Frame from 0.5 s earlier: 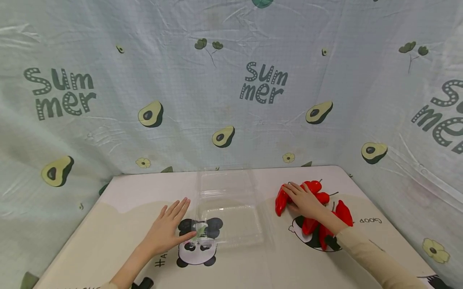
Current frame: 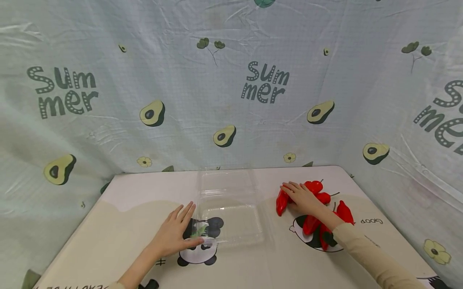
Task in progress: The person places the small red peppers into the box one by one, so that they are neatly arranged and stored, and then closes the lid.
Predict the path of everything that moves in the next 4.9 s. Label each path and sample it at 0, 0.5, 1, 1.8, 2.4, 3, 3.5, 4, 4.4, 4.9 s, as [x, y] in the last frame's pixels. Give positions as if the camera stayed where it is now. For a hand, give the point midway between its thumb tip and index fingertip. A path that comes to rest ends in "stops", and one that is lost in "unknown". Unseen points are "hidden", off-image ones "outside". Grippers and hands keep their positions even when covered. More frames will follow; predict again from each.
red pepper: [283, 200] [283, 200] [283, 200] [283, 200] [282, 201] [281, 198] [278, 197] [278, 191] [268, 191] [263, 191]
right hand: [282, 196] [279, 196] [278, 198] [279, 196] [279, 197] [280, 196] [277, 196] [277, 191] [267, 192] [264, 191]

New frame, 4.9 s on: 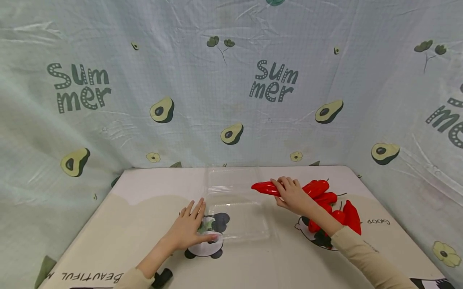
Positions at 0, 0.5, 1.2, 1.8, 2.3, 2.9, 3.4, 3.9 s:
red pepper: [270, 189] [264, 192] [252, 195] [244, 195] [243, 197] [239, 200] [235, 200] [232, 202]
right hand: [270, 189] [266, 191] [255, 197] [246, 197] [244, 199] [240, 201] [236, 201] [233, 203]

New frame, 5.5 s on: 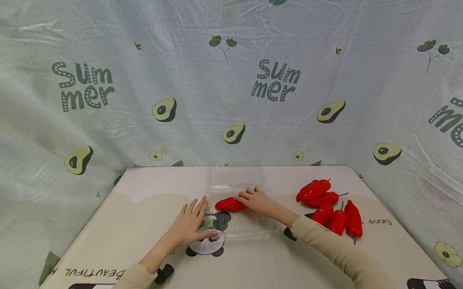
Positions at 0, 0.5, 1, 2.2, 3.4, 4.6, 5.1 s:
right hand: [237, 203] [240, 204] [243, 205] [277, 199] [307, 191] [316, 190] [314, 190]

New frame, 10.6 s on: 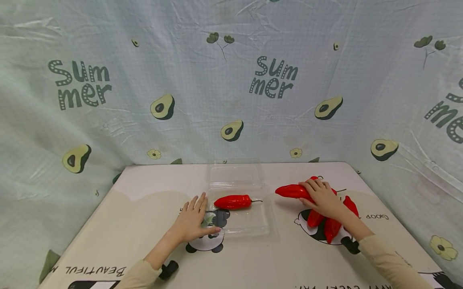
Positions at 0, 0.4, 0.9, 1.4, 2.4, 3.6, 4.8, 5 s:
red pepper: [295, 191] [291, 192] [287, 192] [282, 192] [268, 191] [247, 189] [238, 200] [237, 204]
right hand: [297, 192] [293, 192] [289, 193] [283, 193] [268, 192] [246, 189] [236, 201] [236, 204]

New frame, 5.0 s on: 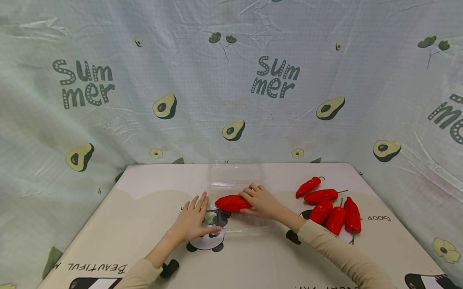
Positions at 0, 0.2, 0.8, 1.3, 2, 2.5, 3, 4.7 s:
right hand: [237, 203] [237, 205] [237, 209] [235, 210] [235, 211] [236, 213] [236, 213] [257, 203]

